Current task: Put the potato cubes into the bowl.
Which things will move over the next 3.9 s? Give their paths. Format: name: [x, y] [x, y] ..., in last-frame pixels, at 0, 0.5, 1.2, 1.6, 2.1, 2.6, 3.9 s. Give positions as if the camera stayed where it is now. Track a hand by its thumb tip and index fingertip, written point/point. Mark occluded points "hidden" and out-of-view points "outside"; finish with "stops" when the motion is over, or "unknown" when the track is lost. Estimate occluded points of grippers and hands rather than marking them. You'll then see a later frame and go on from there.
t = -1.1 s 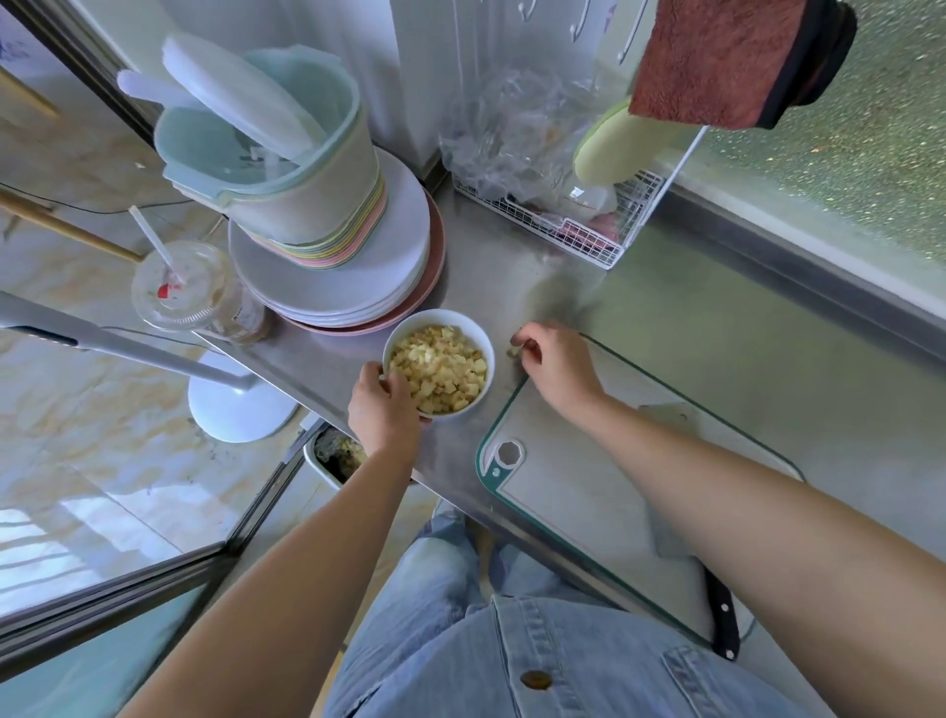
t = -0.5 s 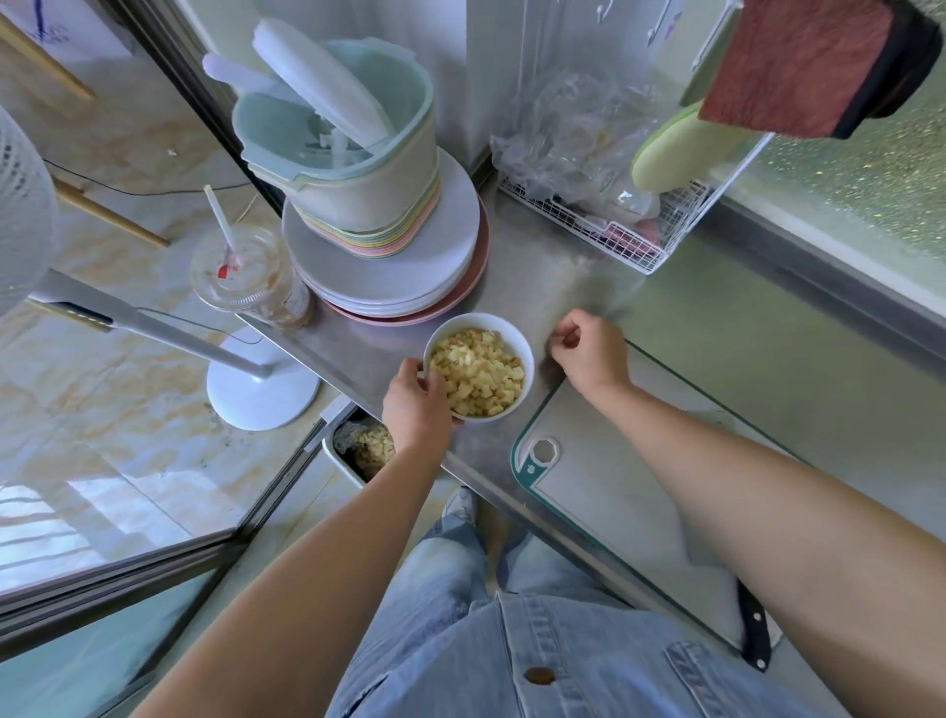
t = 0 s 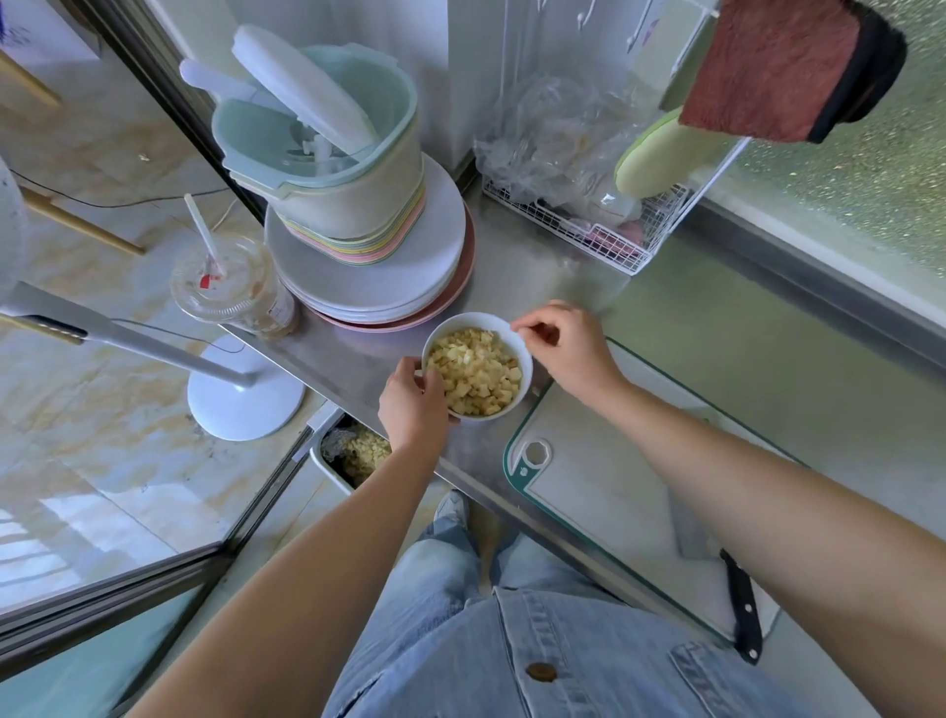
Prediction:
cleaver with black handle: [705, 530] [705, 530] [705, 530] [705, 530] [705, 530] [705, 530] [839, 614]
left hand: [427, 364]/[434, 363] [421, 365]/[426, 365] [424, 366]/[429, 368] [425, 367]/[429, 369] [433, 369]/[434, 368] [469, 383]/[471, 356] [636, 515]/[636, 479]
right hand: [527, 329]/[516, 323] [537, 327]/[538, 321] [544, 355]/[549, 365] [536, 385]/[551, 382] [514, 335]/[523, 342] [599, 383]/[595, 380] [817, 656]/[854, 668]

